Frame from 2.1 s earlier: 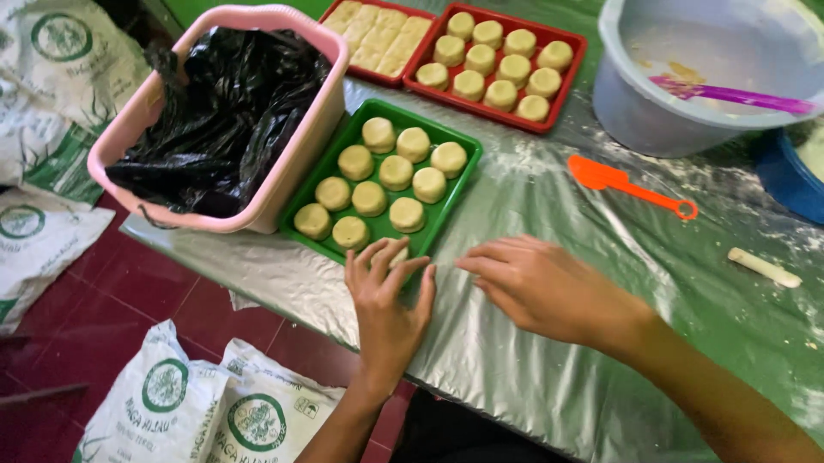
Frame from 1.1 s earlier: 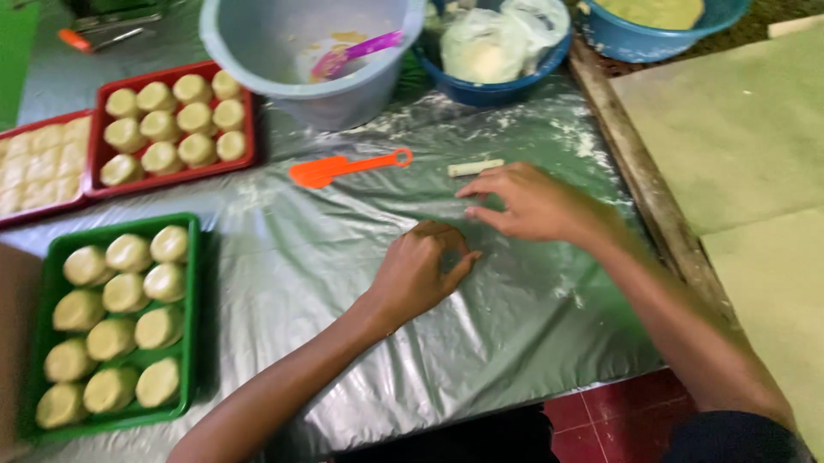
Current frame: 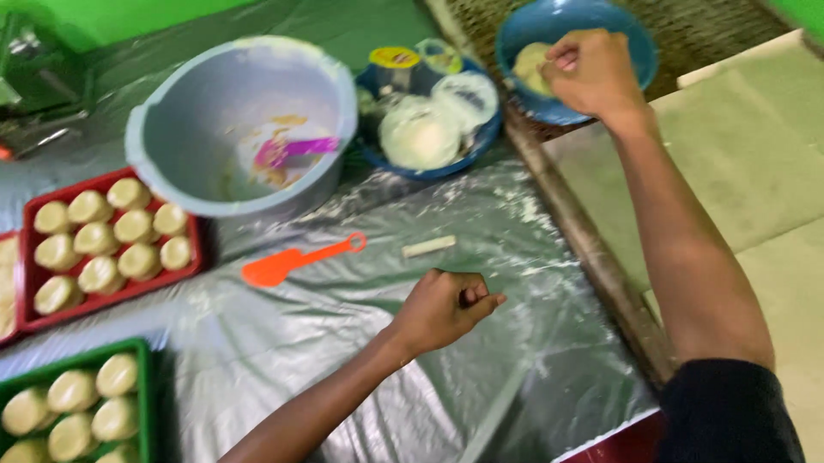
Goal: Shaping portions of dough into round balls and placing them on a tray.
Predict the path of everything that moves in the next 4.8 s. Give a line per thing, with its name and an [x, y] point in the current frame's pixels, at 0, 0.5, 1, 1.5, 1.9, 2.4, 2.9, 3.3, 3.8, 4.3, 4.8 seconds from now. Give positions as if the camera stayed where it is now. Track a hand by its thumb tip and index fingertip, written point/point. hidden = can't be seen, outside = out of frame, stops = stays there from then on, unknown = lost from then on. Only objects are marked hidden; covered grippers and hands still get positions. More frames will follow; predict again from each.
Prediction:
portion of pale yellow dough: hidden hidden hidden hidden hidden hidden [616, 56] [567, 86] [401, 190] [411, 206] [468, 227]
left hand: [498, 299]/[474, 313] [548, 262]/[524, 280] [558, 260]/[541, 280] [546, 120]/[549, 92] [551, 120]/[551, 116] [554, 119]/[548, 117] [560, 126]/[562, 107] [501, 102]/[519, 101] [360, 136]/[411, 152] [399, 154]/[415, 200] [479, 183]/[470, 222]
right hand: [547, 68]/[554, 59] [541, 108]/[569, 88] [564, 101]/[568, 99] [561, 104]/[568, 91] [569, 98]/[577, 94] [572, 77]/[576, 77] [630, 37]/[606, 37] [565, 36]/[556, 69] [383, 156]/[389, 192] [420, 131]/[422, 135] [537, 95]/[562, 77]

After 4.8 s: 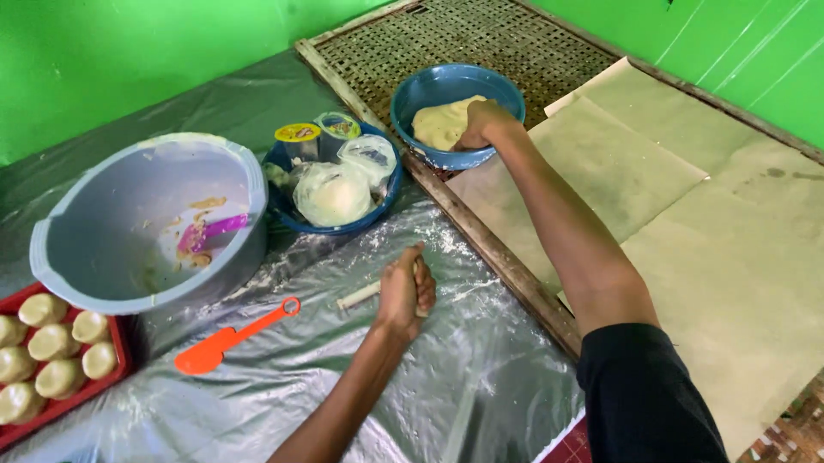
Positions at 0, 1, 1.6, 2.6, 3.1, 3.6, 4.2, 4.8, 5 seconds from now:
portion of pale yellow dough: [418, 286] [421, 284] [389, 281] [229, 348] [226, 398] [236, 379] [245, 362] [258, 358] [289, 342]
left hand: [420, 242]/[418, 281] [419, 239]/[424, 272] [338, 237]/[400, 238] [251, 318]/[260, 340] [160, 356]/[250, 337] [197, 365]/[284, 323] [244, 326]/[271, 350] [175, 352]/[268, 319] [180, 374]/[305, 329]
right hand: [458, 146]/[476, 127] [476, 131]/[479, 127] [400, 264]/[374, 250] [255, 347]/[233, 334] [218, 443]/[201, 374] [267, 343]/[293, 370] [255, 332]/[239, 293] [244, 422]/[224, 353] [268, 347]/[266, 342]

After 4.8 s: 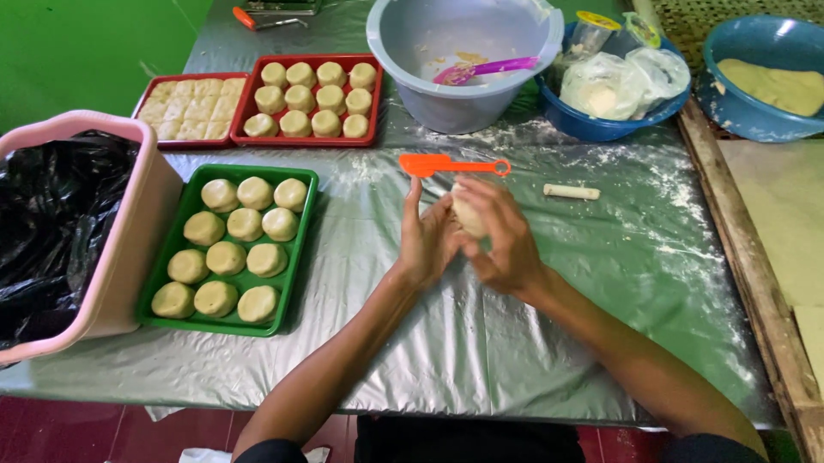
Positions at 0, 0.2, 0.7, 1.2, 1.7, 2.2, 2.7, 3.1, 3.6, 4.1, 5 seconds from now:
portion of pale yellow dough: [469, 212] [491, 216] [453, 240] [439, 223] [418, 226] [474, 235] [484, 241] [466, 242] [468, 250] [469, 262] [472, 286]
left hand: [414, 174]/[476, 194] [416, 189]/[500, 217] [433, 203]/[479, 197] [471, 211]/[477, 205] [406, 177]/[425, 230] [488, 224]/[487, 217] [429, 181]/[480, 183] [482, 196]/[497, 221] [429, 210]/[464, 228] [430, 184]/[488, 175] [429, 212]/[457, 165]
right hand: [457, 243]/[454, 192] [477, 210]/[471, 207] [457, 216]/[437, 236] [462, 219]/[466, 172] [499, 190]/[491, 173] [449, 244]/[451, 194] [451, 245]/[463, 234] [482, 218]/[498, 164] [444, 284]/[447, 229] [442, 308]/[449, 227] [452, 326]/[455, 211]

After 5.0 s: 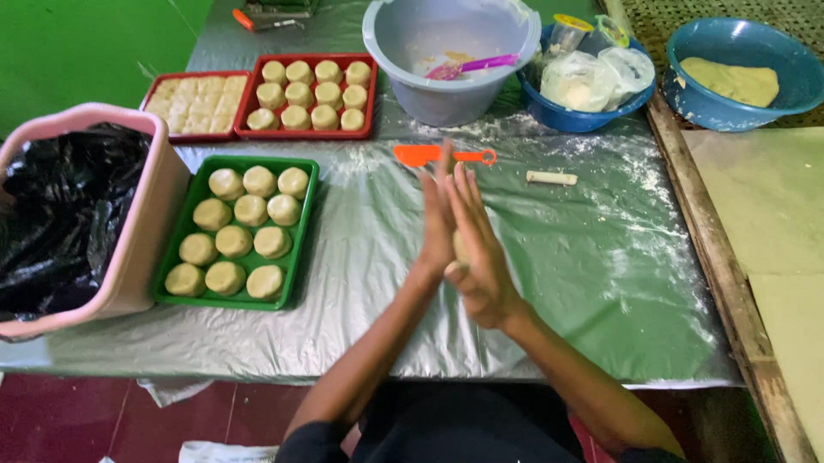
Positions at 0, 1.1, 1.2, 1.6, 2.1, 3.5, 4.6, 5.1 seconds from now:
portion of pale yellow dough: [461, 247] [489, 244] [468, 246] [490, 222] [477, 217] [496, 237] [499, 244] [491, 242]
left hand: [421, 180]/[447, 141] [468, 203]/[488, 158] [427, 172]/[445, 137] [516, 206]/[510, 187] [500, 220]/[464, 178] [509, 248]/[472, 186] [514, 256]/[467, 185] [513, 254]/[457, 178]
right hand: [443, 273]/[446, 179] [499, 228]/[494, 154] [460, 263]/[466, 190] [510, 198]/[503, 151] [472, 238]/[480, 201] [468, 253]/[468, 190] [457, 253]/[463, 223] [462, 251]/[461, 219]

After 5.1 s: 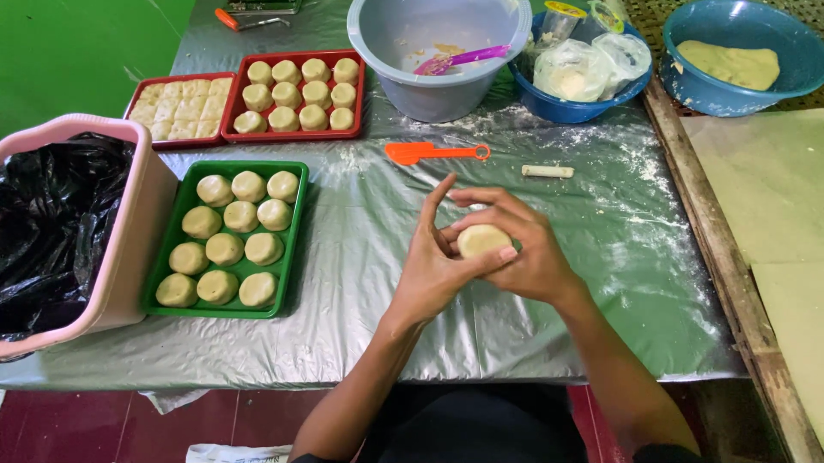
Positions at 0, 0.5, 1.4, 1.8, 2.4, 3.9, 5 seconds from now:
portion of pale yellow dough: [484, 244] [492, 248] [489, 254] [488, 248] [479, 245] [473, 230] [465, 233]
left hand: [507, 257]/[449, 179] [506, 260]/[464, 192] [508, 260]/[466, 188] [506, 265]/[461, 189] [501, 254]/[456, 189] [499, 255]/[450, 207] [471, 230]/[470, 221]
right hand: [454, 255]/[452, 223] [449, 255]/[460, 238] [449, 263]/[457, 242] [455, 265]/[458, 234] [447, 259]/[452, 225] [481, 249]/[469, 200] [460, 258]/[462, 204]

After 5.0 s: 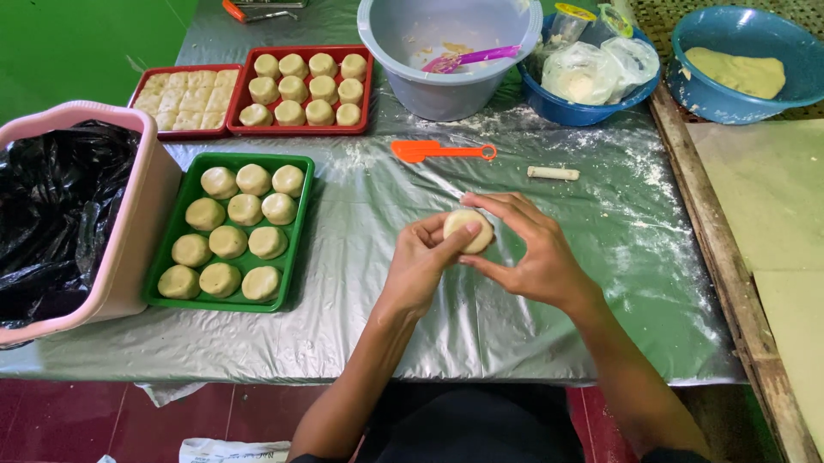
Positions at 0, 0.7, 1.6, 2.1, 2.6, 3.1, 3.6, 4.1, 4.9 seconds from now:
portion of pale yellow dough: [469, 230] [476, 230] [477, 243] [485, 244] [478, 244] [475, 238] [478, 241] [477, 239] [483, 252]
left hand: [474, 227]/[473, 218] [487, 239]/[477, 220] [494, 247]/[486, 235] [499, 257]/[492, 246] [488, 247]/[483, 233] [489, 253]/[483, 237] [493, 247]/[487, 235] [489, 241]/[484, 232] [497, 254]/[492, 240]
right hand: [463, 255]/[467, 201] [463, 249]/[466, 207] [461, 268]/[463, 221] [460, 275]/[457, 213] [460, 270]/[458, 226] [472, 262]/[467, 215] [457, 263]/[458, 222] [465, 265]/[463, 217] [463, 279]/[450, 230]

